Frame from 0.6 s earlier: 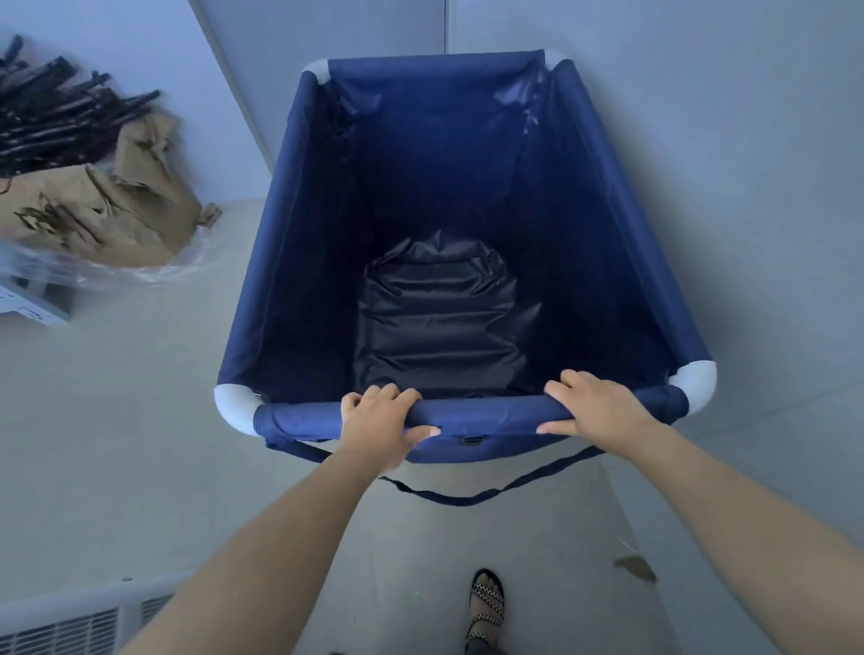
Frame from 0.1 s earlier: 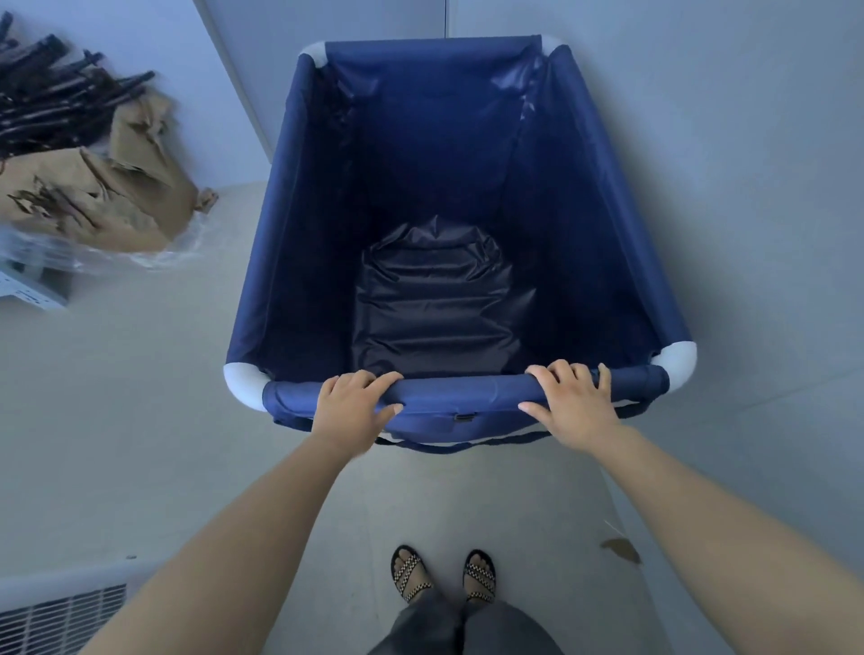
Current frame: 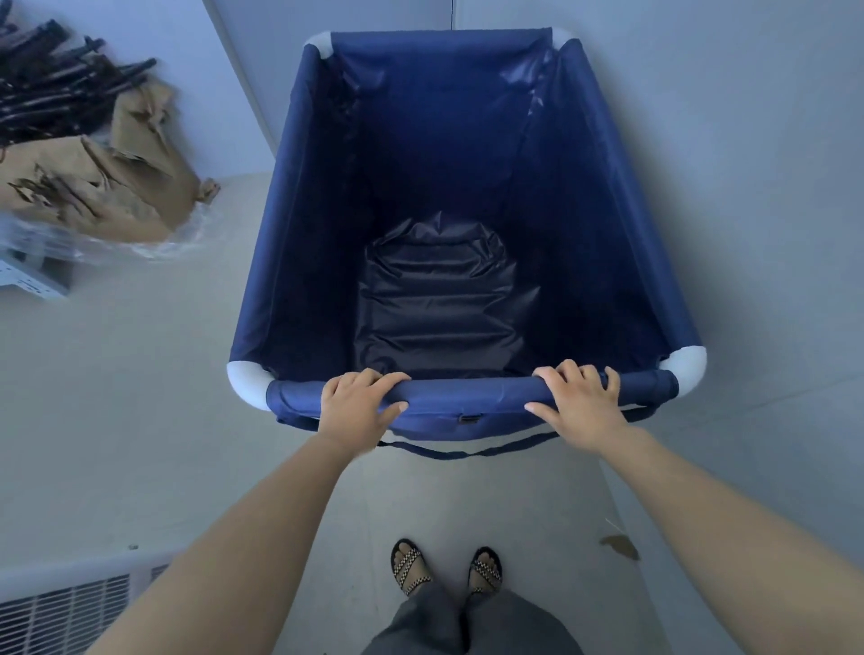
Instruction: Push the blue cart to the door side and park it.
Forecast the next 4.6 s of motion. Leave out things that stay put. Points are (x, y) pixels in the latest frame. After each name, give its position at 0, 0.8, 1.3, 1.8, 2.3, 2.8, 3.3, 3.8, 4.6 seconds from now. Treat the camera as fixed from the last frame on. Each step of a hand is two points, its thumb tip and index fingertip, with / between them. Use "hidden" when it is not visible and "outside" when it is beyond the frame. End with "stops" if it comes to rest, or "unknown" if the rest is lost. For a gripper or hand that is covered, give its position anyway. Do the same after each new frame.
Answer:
blue fabric cart: (454, 230) (519, 248) (558, 272) (547, 275) (558, 277) (558, 263) (544, 250) (533, 252) (524, 240)
left hand: (403, 395)/(404, 370) (479, 428)/(473, 401) (529, 467)/(503, 439) (539, 472)/(515, 448) (527, 477)/(504, 450) (516, 455)/(496, 428) (522, 444)/(501, 417) (518, 427)/(499, 430) (516, 420)/(493, 421)
right hand: (527, 398)/(537, 372) (607, 410)/(610, 381) (664, 446)/(656, 412) (670, 431)/(663, 396) (668, 451)/(669, 415) (658, 436)/(660, 402) (657, 414)/(657, 396) (656, 392)/(666, 398) (659, 372)/(667, 385)

